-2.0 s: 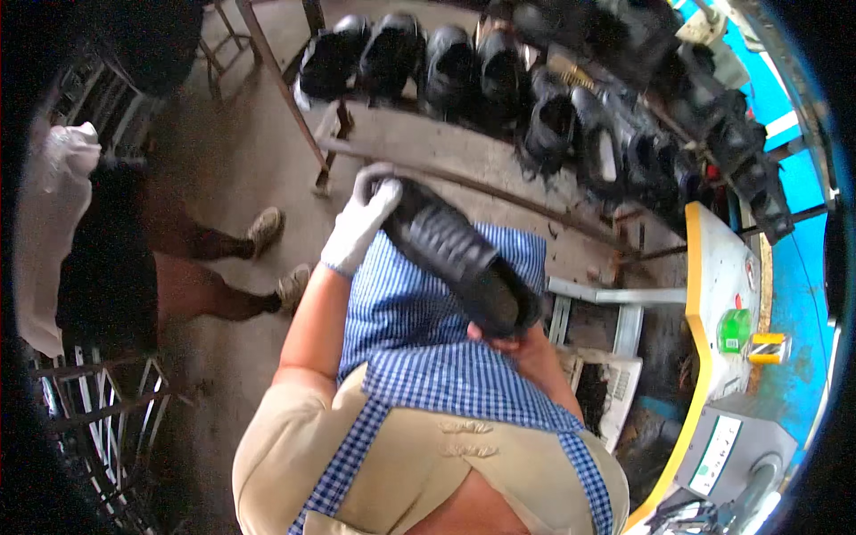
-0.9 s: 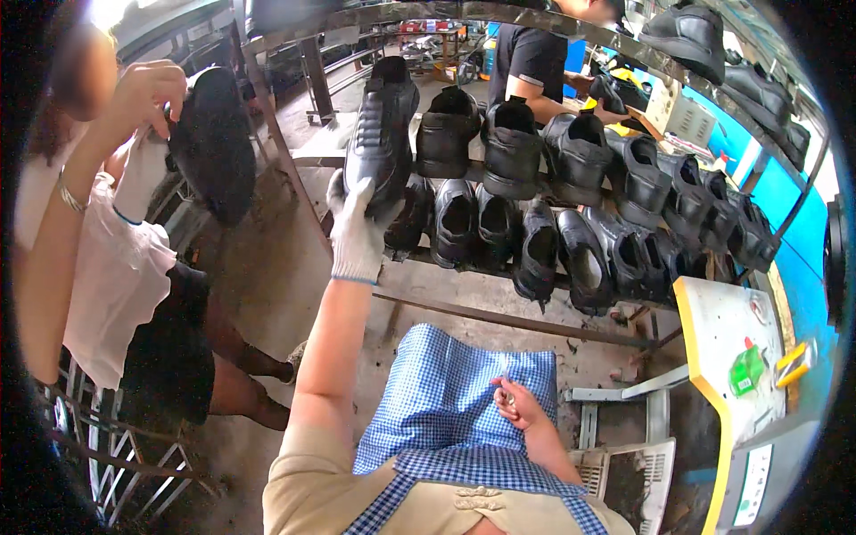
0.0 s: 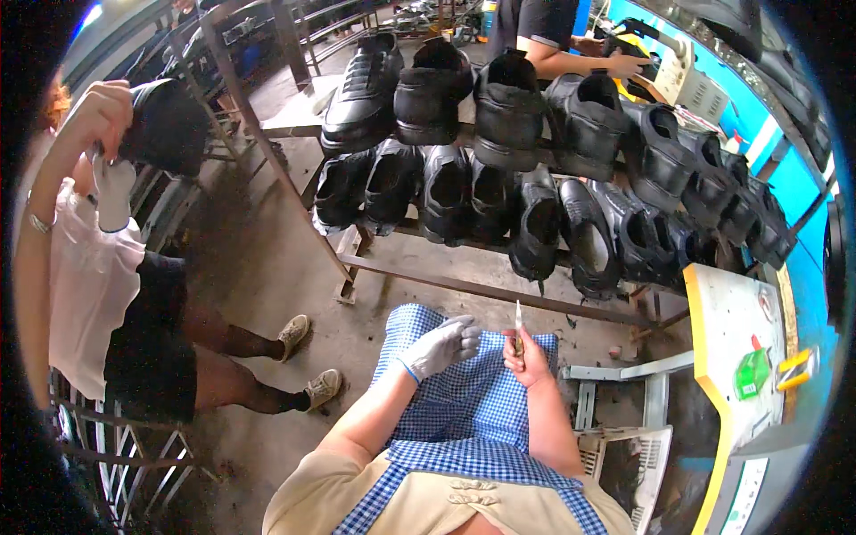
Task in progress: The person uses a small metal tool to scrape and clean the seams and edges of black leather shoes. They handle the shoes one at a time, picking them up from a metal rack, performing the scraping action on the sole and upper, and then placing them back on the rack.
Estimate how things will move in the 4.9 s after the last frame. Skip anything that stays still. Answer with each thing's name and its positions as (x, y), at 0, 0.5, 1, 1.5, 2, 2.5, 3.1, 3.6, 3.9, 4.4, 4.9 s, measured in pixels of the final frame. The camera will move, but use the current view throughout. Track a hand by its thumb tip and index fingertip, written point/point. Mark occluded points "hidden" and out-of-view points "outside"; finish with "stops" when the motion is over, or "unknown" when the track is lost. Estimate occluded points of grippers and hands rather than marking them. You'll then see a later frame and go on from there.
black leather shoe: hidden hidden hidden hidden hidden hidden (286, 84) (286, 84) (300, 77) (234, 182) (412, 340)
small metal scraping tool: (518, 329) (502, 334) (403, 172) (384, 150) (377, 147) (373, 177) (502, 265) (520, 346) (520, 341) (517, 323) (470, 310)
left hand: (464, 326)/(467, 325) (401, 266)/(376, 234) (366, 149)/(353, 108) (371, 153)/(357, 110) (372, 153)/(361, 110) (372, 151)/(360, 110) (356, 172)/(325, 139) (289, 137)/(268, 118) (277, 95)/(265, 78) (220, 187)/(219, 183) (363, 321)/(399, 316)
right hand: (523, 328)/(504, 334) (503, 326)/(489, 330) (435, 200)/(418, 176) (421, 168)/(392, 150) (418, 165)/(389, 145) (409, 198)/(385, 179) (515, 280)/(510, 268) (519, 354)/(527, 353) (518, 350)/(525, 350) (508, 338)/(504, 342) (433, 345)/(443, 301)

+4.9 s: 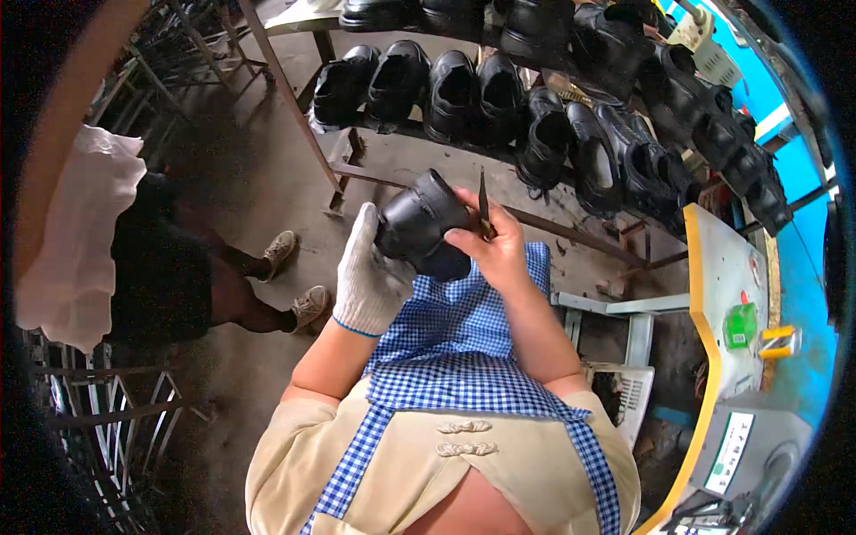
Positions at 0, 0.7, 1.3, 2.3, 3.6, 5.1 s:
black leather shoe: (425, 225) (436, 223) (411, 199) (456, 256) outside outside
small metal scraping tool: (483, 203) (502, 213) hidden hidden (496, 277) hidden
left hand: (369, 208)/(407, 205) (424, 238)/(431, 210) (464, 299)/(465, 288) (414, 226)/(405, 181) outside (434, 226)/(435, 232)
right hand: (442, 239)/(453, 193) (475, 247)/(481, 205) (491, 251)/(478, 237) (522, 291)/(481, 279) (488, 279)/(478, 269) (499, 274)/(503, 275)

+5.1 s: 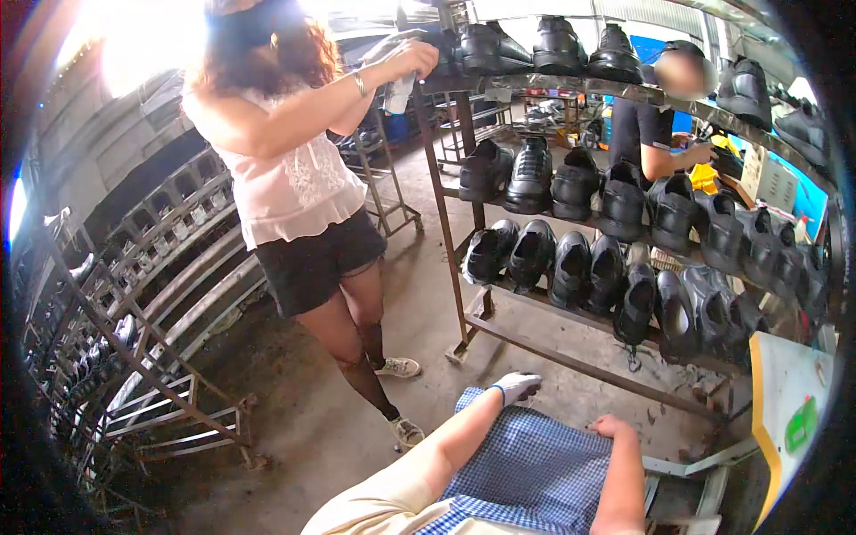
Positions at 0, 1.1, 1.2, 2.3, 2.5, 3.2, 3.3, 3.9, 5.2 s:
left hand: (541, 377)/(541, 383) (550, 392)/(545, 402) (548, 390)/(543, 400) (548, 387)/(544, 393) (547, 386)/(545, 388) (544, 386)/(543, 389) (554, 385)/(551, 389) (554, 383)/(550, 382) (547, 391)/(544, 390)
right hand: (587, 429)/(591, 431) (589, 428)/(593, 434) (588, 428)/(592, 434) (594, 427)/(599, 433) (594, 424)/(599, 432) (589, 423)/(595, 430) (597, 422)/(600, 429) (607, 425)/(609, 432) (593, 421)/(598, 427)

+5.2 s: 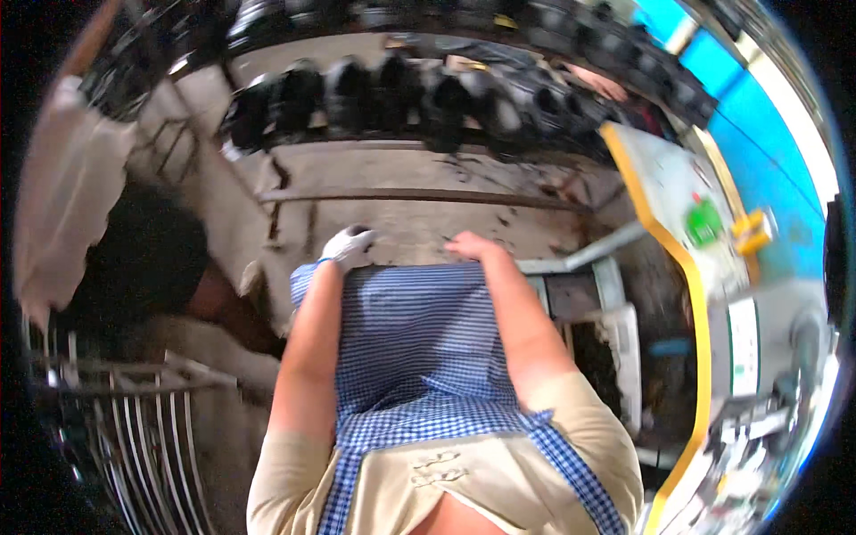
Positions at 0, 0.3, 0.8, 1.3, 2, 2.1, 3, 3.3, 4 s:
small metal scraping tool: (449, 241) (452, 232) (468, 228) (452, 219) (523, 219) hidden hidden hidden hidden
left hand: (378, 236)/(375, 236) (375, 238)/(372, 233) (390, 222)/(386, 219) (367, 213)/(365, 213) (391, 249)/(388, 239) (381, 246)/(377, 237) (387, 228)/(387, 222) stops
right hand: (446, 248)/(455, 252) (446, 242)/(451, 247) (461, 236)/(464, 244) (451, 230)/(452, 237) (521, 224)/(525, 236) (528, 230)/(529, 239) (625, 152)/(636, 147) (631, 131)/(641, 130) (628, 166)/(638, 167)

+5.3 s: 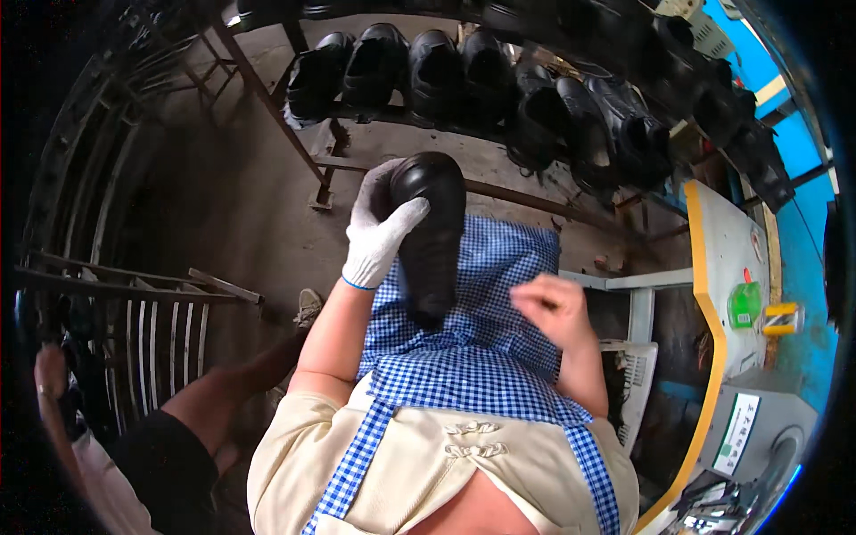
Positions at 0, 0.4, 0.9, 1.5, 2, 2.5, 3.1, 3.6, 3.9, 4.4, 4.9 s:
black leather shoe: (428, 238) (437, 280) (437, 305) (440, 300) (426, 294) (422, 297) (425, 295) (425, 296) (422, 297) (426, 293) (434, 293)
small metal scraping tool: hidden (540, 242) (484, 305) (537, 238) (466, 254) (455, 251) (472, 253) (468, 239) (465, 254) (463, 245) (472, 248)
left hand: (424, 205)/(405, 166) (441, 255)/(442, 202) (468, 295)/(475, 242) (455, 286)/(459, 232) (429, 283)/(422, 223) (427, 285)/(417, 228) (423, 280)/(417, 227) (425, 280)/(416, 227) (421, 278)/(412, 224) (424, 275)/(417, 222) (438, 278)/(430, 220)
right hand: (514, 304)/(514, 290) (504, 242)/(496, 223) (519, 287)/(516, 272) (513, 268)/(515, 251) (498, 281)/(477, 257) (497, 275)/(470, 252) (518, 273)/(494, 255) (506, 264)/(483, 245) (512, 273)/(488, 256) (510, 268)/(487, 249) (518, 268)/(497, 250)

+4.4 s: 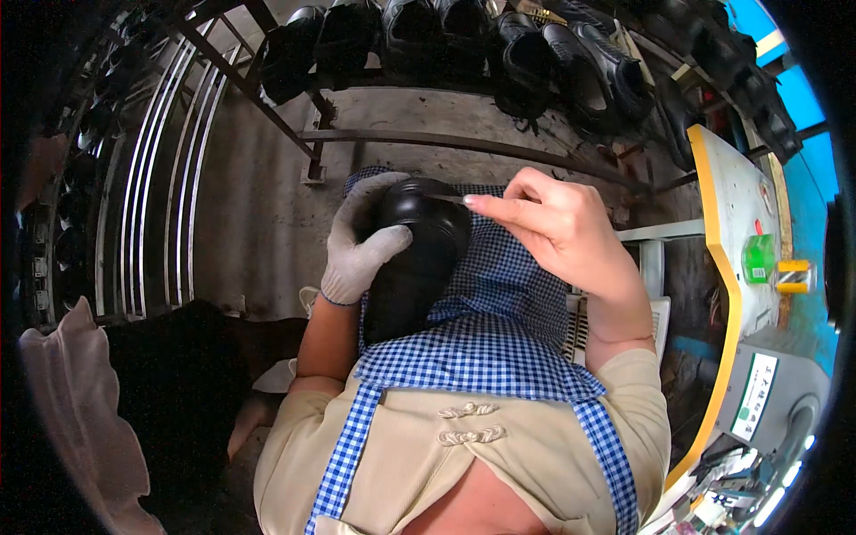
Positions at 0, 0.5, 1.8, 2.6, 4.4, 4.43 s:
black leather shoe: (416, 257) (424, 255) (423, 255) (374, 216) (456, 179) (455, 179)
small metal scraping tool: (449, 199) (460, 202) (467, 205) hidden (533, 230) (529, 231)
left hand: (411, 237)/(401, 181) (426, 238)/(414, 178) (420, 237)/(412, 179) (263, 172)/(299, 140) (491, 212)/(495, 179) (492, 214)/(496, 180)
right hand: (504, 221)/(476, 201) (514, 221)/(487, 202) (514, 230)/(492, 208) (459, 290)/(472, 212) (511, 210)/(516, 173) (512, 208)/(514, 177)

